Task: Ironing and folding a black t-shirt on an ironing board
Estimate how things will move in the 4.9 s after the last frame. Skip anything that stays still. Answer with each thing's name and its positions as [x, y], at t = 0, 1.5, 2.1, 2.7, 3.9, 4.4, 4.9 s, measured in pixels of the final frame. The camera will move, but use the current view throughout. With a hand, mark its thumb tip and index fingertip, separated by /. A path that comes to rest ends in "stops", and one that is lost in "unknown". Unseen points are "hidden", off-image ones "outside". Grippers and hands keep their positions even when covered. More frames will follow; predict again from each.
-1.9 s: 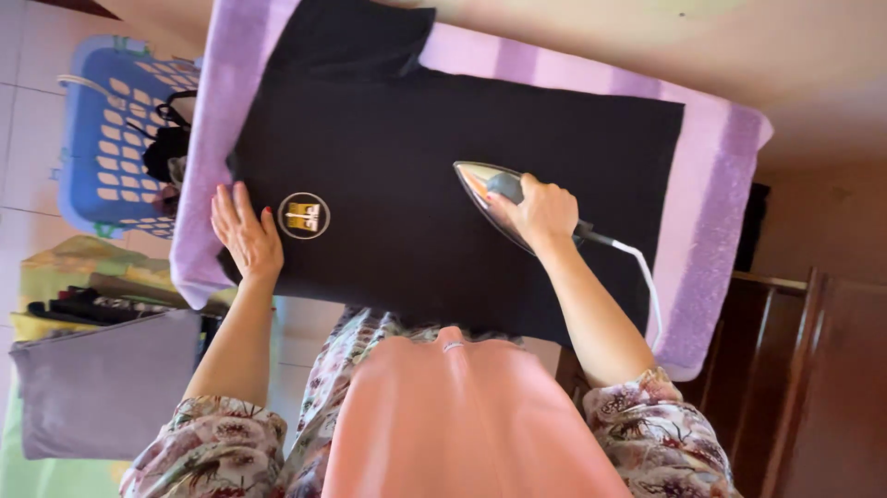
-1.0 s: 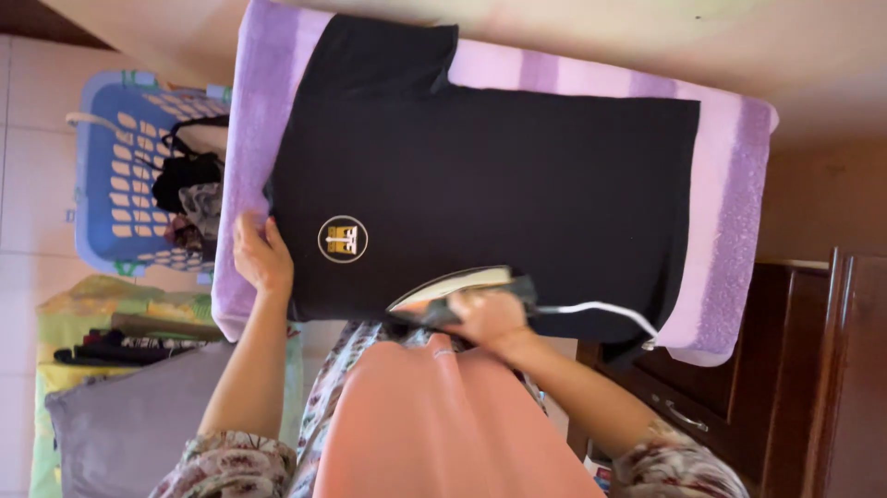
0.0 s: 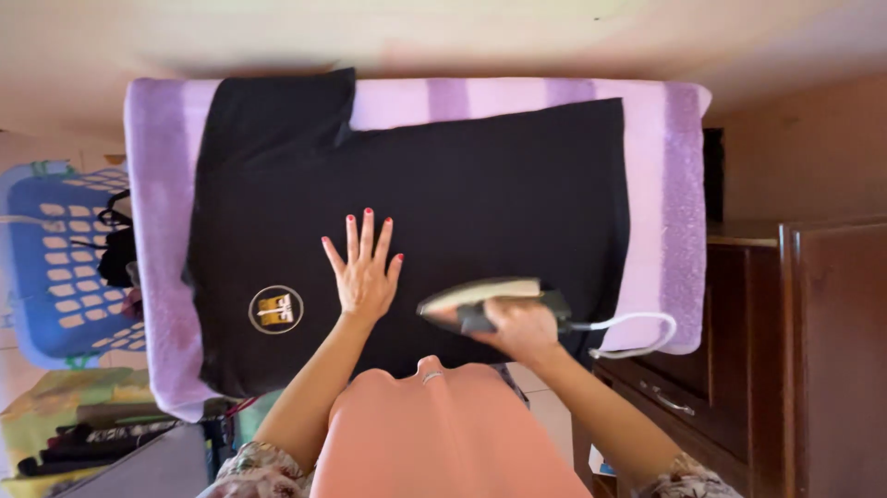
black t-shirt with round logo: [409, 228] [409, 228] [409, 228] [409, 228] [409, 228] [397, 255] [409, 266]
grey electric iron: [492, 306] [625, 163] [653, 194] [696, 154] [701, 197] stops
left hand: [399, 256]/[389, 221] [490, 268]/[485, 231] [489, 267]/[484, 230] [452, 286]/[435, 248] [242, 399]/[216, 421] [283, 438]/[278, 461] [281, 478]/[284, 462]
right hand: [473, 339]/[489, 304] [581, 181]/[602, 157] [602, 191]/[639, 187] [677, 139]/[709, 151] [600, 295]/[596, 264] [662, 409]/[659, 378] [687, 402]/[715, 373]

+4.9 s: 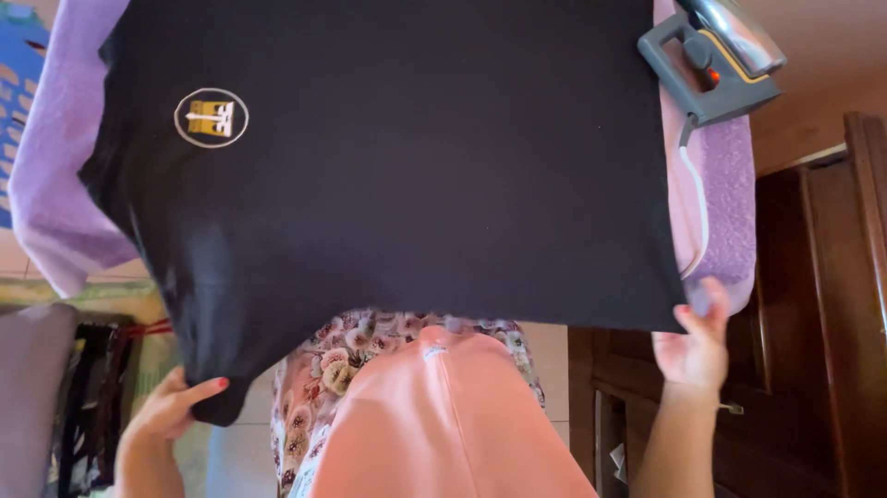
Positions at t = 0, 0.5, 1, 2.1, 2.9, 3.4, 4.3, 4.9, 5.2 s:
black t-shirt with round logo: [395, 159] [408, 191] [404, 124] [364, 106] [383, 117] [396, 115] [370, 111] [381, 101] [381, 101]
left hand: [217, 385]/[224, 374] [92, 396]/[130, 394] [99, 159]/[91, 99] [104, 264]/[131, 235] [116, 254]/[105, 221] [120, 249]/[82, 238] [105, 236]/[92, 221] [349, 201]/[335, 124] [377, 152]/[366, 74]
right hand: [680, 314]/[712, 282] [734, 292]/[759, 253] [677, 155]/[697, 141] [680, 239]/[657, 196] [405, 106]/[405, 69] [217, 77]/[205, 22] [335, 196]/[322, 203] [380, 169]/[370, 109] [523, 63]/[542, 14]

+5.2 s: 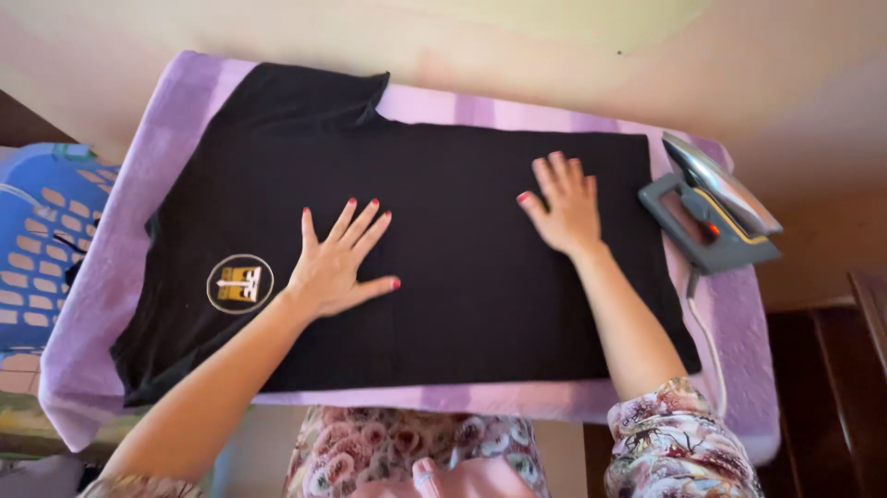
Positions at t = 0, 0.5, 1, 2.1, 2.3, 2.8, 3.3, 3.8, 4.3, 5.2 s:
black t-shirt with round logo: [409, 249] [409, 249] [424, 235] [401, 284] [400, 289] [399, 287] [401, 289] [396, 291] [417, 280] [429, 312]
left hand: [395, 285]/[387, 217] [263, 73]/[256, 51] [238, 75]/[234, 64] [178, 291]/[181, 269] [181, 297]/[184, 276] [191, 265]/[182, 244] [162, 288]/[155, 270] [164, 304]/[177, 281] [201, 314]/[200, 285] [243, 327]/[250, 322]
right hand: [524, 200]/[539, 162] [592, 145]/[593, 126] [606, 147]/[611, 130] [668, 238]/[684, 228] [679, 227]/[685, 213] [652, 247]/[641, 234] [673, 286]/[670, 276] [540, 272]/[556, 229] [510, 261]/[521, 219] [267, 368]/[263, 345]

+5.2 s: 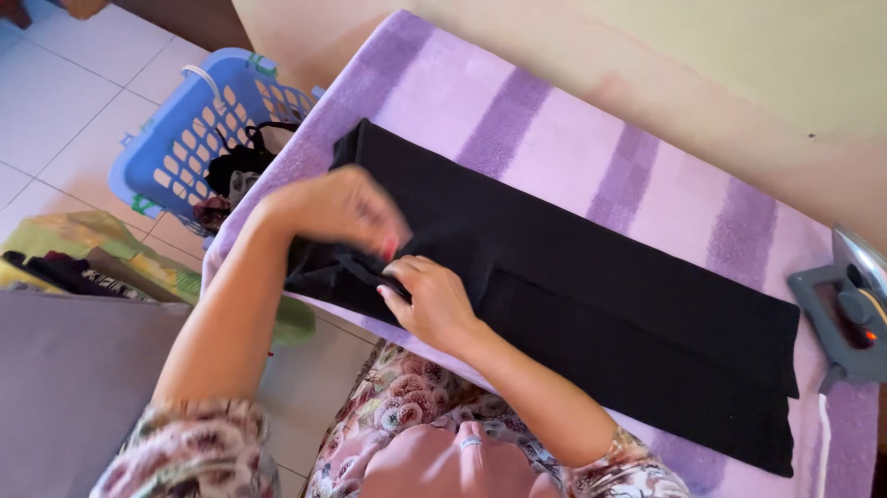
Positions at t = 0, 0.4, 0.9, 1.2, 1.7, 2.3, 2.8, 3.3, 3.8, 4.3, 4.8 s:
black t-shirt with round logo: [541, 304] [559, 290] [531, 289] [531, 282] [526, 276] stops
grey electric iron: [845, 315] [845, 315] [845, 315] [845, 315] [845, 315] [845, 315] [845, 315] [862, 320] [851, 340] [746, 313] [636, 251]
left hand: [387, 252]/[391, 250] [399, 96]/[402, 141] [381, 141]/[385, 125] [374, 140]/[385, 125] [414, 139]/[414, 117] [499, 309]/[533, 238] [634, 362]/[656, 294] [783, 433]/[795, 361] [686, 315]/[709, 273] [612, 293]/[603, 243] [507, 244]/[493, 200]
right hand: [381, 297]/[383, 276] [476, 239]/[477, 246] [527, 227]/[540, 218] [496, 294]/[551, 242] [508, 290]/[536, 255] [675, 298]/[728, 271] [729, 321]/[777, 312] [779, 329]/[804, 303] [845, 299]/[870, 322] [714, 305]/[734, 287] [606, 238]/[628, 218]

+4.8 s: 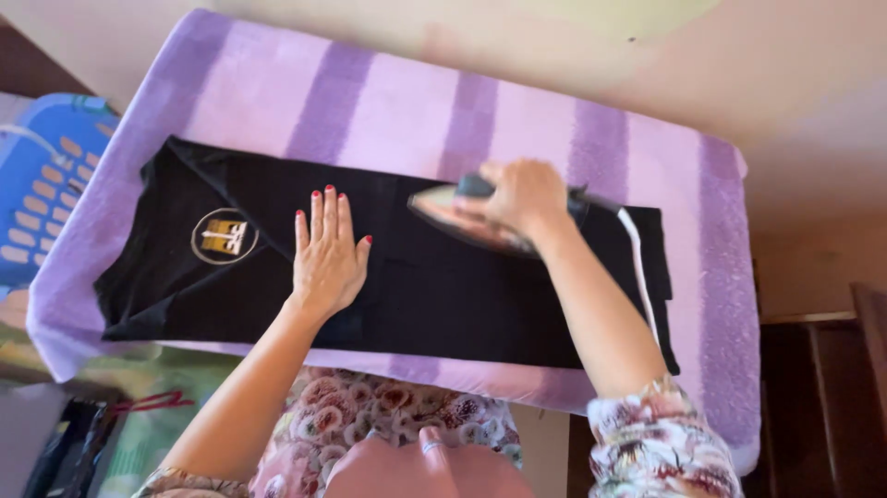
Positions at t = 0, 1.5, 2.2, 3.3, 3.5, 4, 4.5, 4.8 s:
grey electric iron: [492, 214] [326, 205] [351, 208] [300, 285] [357, 283] [461, 326] [619, 337] [699, 351]
left hand: [367, 241]/[341, 198] [190, 170]/[193, 135] [170, 180]/[183, 133] [143, 328]/[145, 305] [169, 286]/[164, 249] [387, 269]/[391, 228] [506, 281]/[499, 234] [520, 282]/[516, 232]
right hand: [463, 208]/[485, 180] [286, 200]/[330, 180] [322, 209]/[353, 193] [281, 314]/[296, 277] [333, 306]/[370, 278] [430, 367]/[458, 335] [596, 326]/[630, 322] [679, 320]/[715, 335]

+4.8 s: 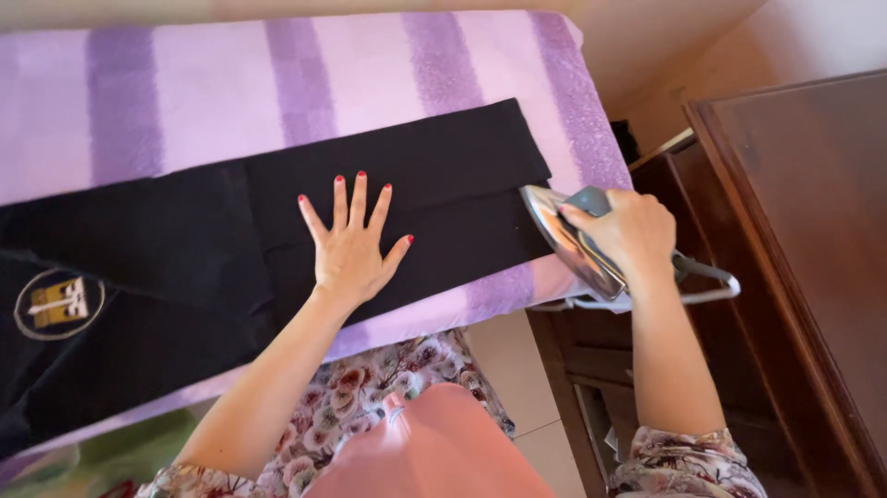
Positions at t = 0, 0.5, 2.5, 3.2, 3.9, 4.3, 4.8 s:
black t-shirt with round logo: [256, 256] [256, 256] [125, 317] [99, 335] [142, 300] [120, 321] [120, 321]
grey electric iron: [589, 238] [577, 141] [568, 147] stops
left hand: [406, 240]/[384, 192] [408, 237]/[386, 189] [272, 347]/[315, 314] [187, 420]/[210, 403] outside [290, 262]/[253, 209] [72, 249]/[24, 220]
right hand: [563, 216]/[600, 217] [564, 108]/[595, 115] [0, 267]/[30, 262] [130, 203]/[113, 187] [273, 168]/[262, 145] [254, 259]/[238, 204] [265, 315]/[275, 249]

